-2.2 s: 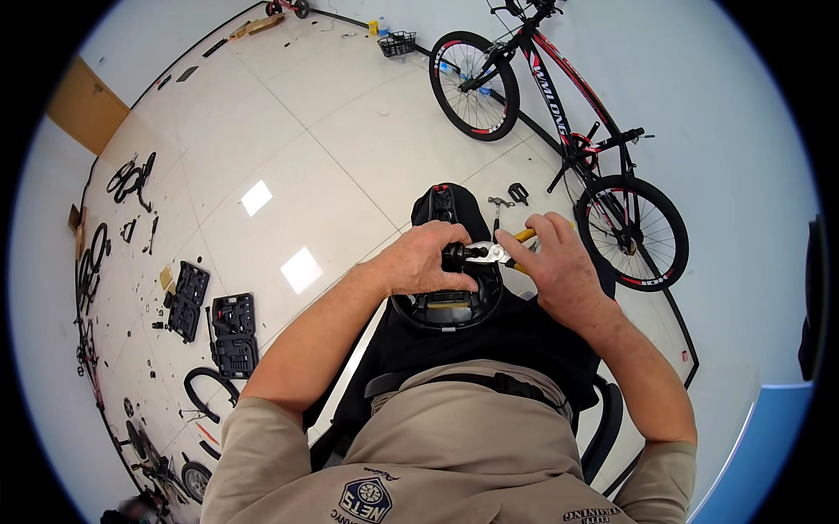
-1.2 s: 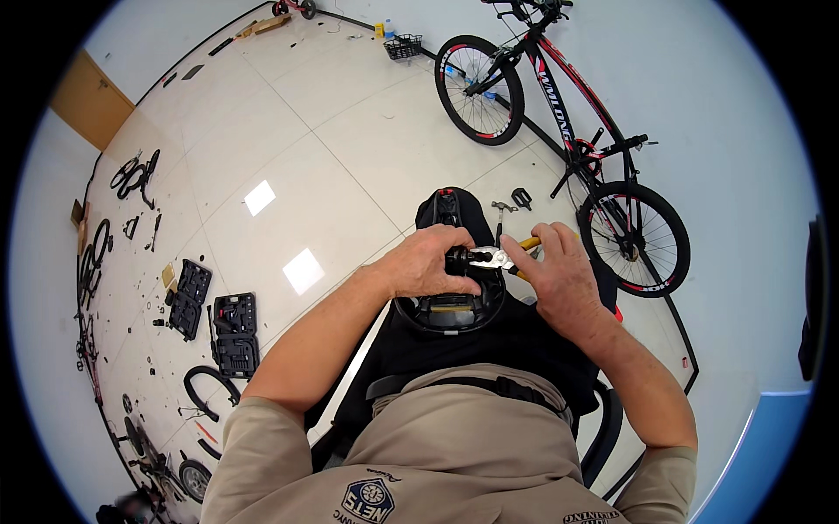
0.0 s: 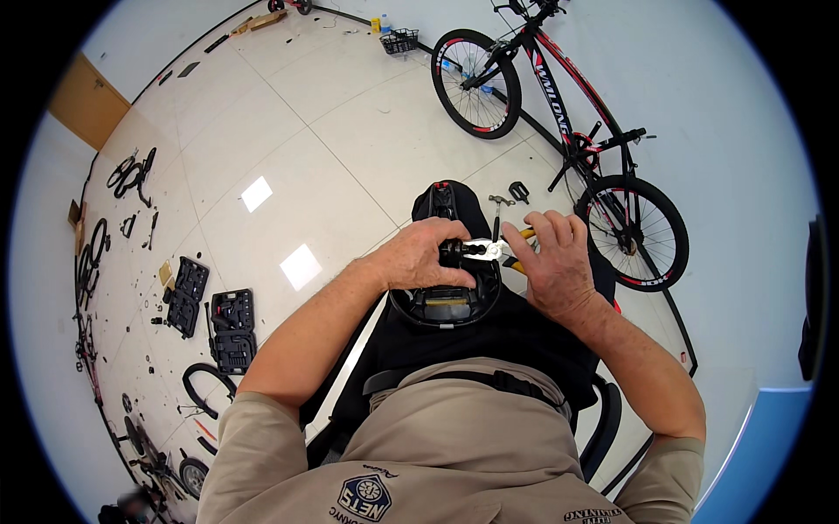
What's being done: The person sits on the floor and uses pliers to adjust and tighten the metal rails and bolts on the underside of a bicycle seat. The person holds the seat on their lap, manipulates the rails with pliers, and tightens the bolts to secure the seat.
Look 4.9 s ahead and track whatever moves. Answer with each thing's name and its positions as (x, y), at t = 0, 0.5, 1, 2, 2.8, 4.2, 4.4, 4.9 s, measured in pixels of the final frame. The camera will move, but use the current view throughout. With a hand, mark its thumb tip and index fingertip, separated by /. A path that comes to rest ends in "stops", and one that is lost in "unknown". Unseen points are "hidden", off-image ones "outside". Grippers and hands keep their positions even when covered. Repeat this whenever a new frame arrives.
black and red bicycle saddle: (444, 270) (445, 270) (447, 269) (444, 269) (446, 273) (514, 281) (519, 280) (516, 286)
yellow-handled pliers: (505, 250) (504, 252) (505, 261) (501, 271) (498, 271) (577, 294) stops
left hand: (470, 287)/(465, 243) (471, 287)/(468, 244) (472, 289)/(472, 238) (444, 269)/(439, 237) (450, 275)/(440, 243) (528, 314)/(513, 268) (532, 322)/(514, 279) (518, 317)/(514, 273)
right hand: (531, 260)/(510, 227) (530, 261)/(511, 226) (538, 279)/(514, 248) (482, 289)/(494, 279) (485, 291)/(496, 275) (557, 304)/(573, 284) (559, 311)/(573, 291) (554, 310)/(567, 293)

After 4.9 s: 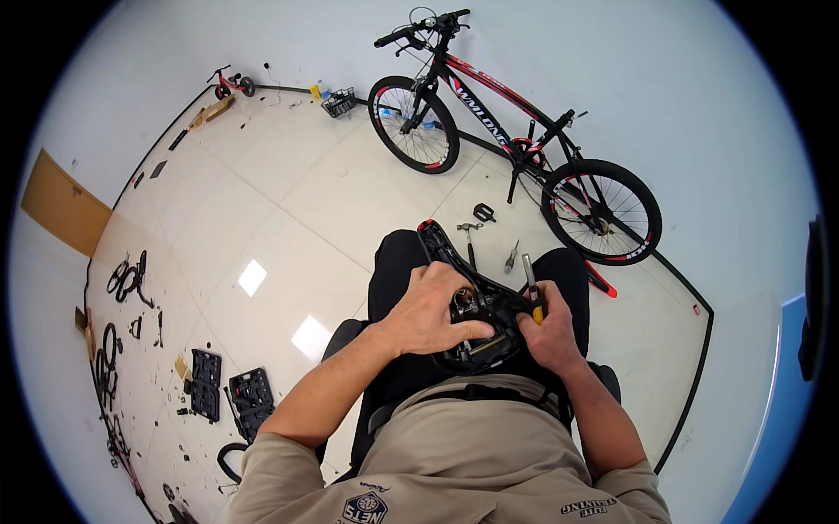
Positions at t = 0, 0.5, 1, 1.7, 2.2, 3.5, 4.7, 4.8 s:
black and red bicycle saddle: (476, 305) (463, 259) (440, 282) (444, 304) (450, 307) (571, 259) (631, 126) (629, 124)
yellow-handled pliers: (535, 296) (518, 291) (571, 297) (519, 329) (525, 329) hidden (647, 174) (644, 174)
left hand: (482, 332)/(469, 295) (421, 260)/(457, 262) (406, 252)/(431, 246) (405, 261)/(452, 255) (422, 267)/(464, 264) (555, 315)/(520, 222) (521, 238)/(518, 233) (524, 233)/(521, 228)
right hand: (521, 315)/(528, 295) (511, 298)/(519, 268) (541, 299)/(549, 297) (493, 323)/(482, 316) (496, 323)/(488, 319) (551, 294)/(526, 288) (649, 151)/(645, 151) (644, 150)/(639, 147)

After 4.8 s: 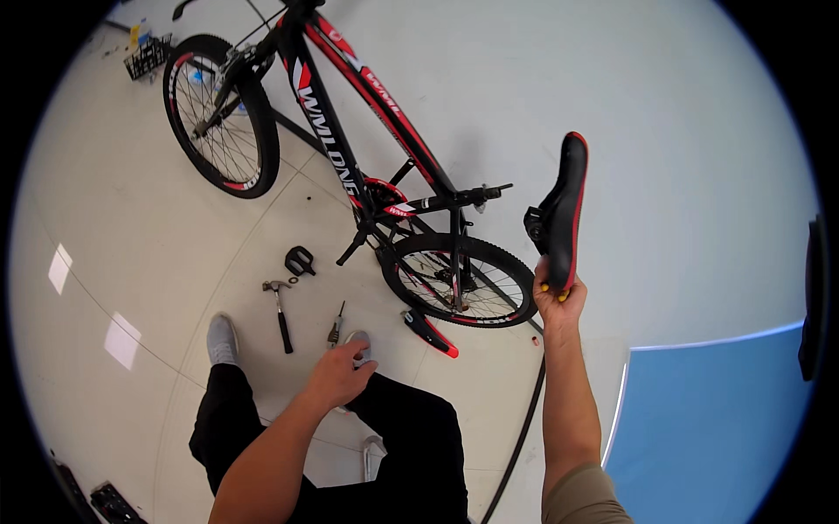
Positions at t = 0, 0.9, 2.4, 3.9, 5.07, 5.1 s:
black and red bicycle saddle: (561, 217) (532, 189) (533, 183) (525, 186) (489, 301) (465, 308)
yellow-handled pliers: (553, 292) (572, 247) (575, 229) (571, 231) (445, 374) (421, 384)
left hand: (372, 363)/(365, 344) (376, 348)/(368, 333) (377, 352)/(369, 340) (364, 346)/(357, 336) (357, 319)/(354, 302) (354, 317)/(353, 297)
right hand: (566, 262)/(561, 254) (568, 219)/(559, 218) (564, 203)/(557, 207) (565, 204)/(556, 206) (467, 333)/(452, 330) (446, 340)/(429, 340)

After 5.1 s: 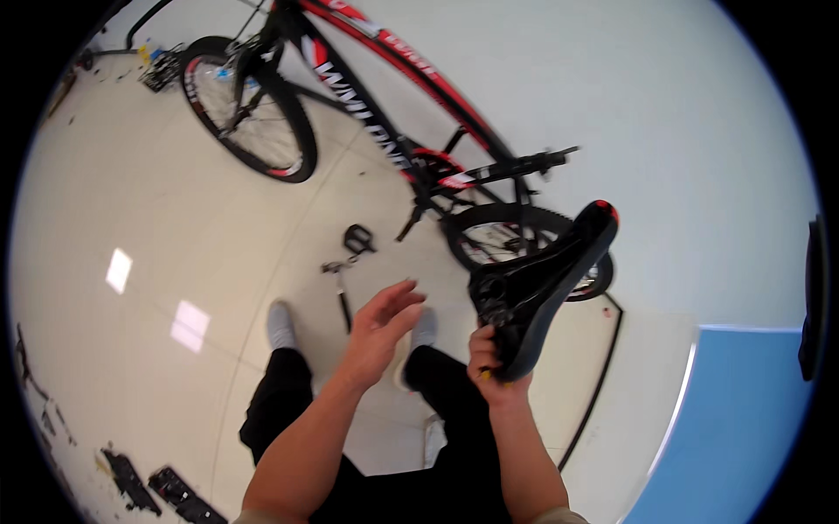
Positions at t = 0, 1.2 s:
black and red bicycle saddle: (537, 291) (426, 311)
yellow-handled pliers: (488, 373) (414, 394)
left hand: (415, 306)/(415, 282) (390, 327)/(394, 296)
right hand: (517, 325)/(498, 326) (409, 337)/(395, 345)

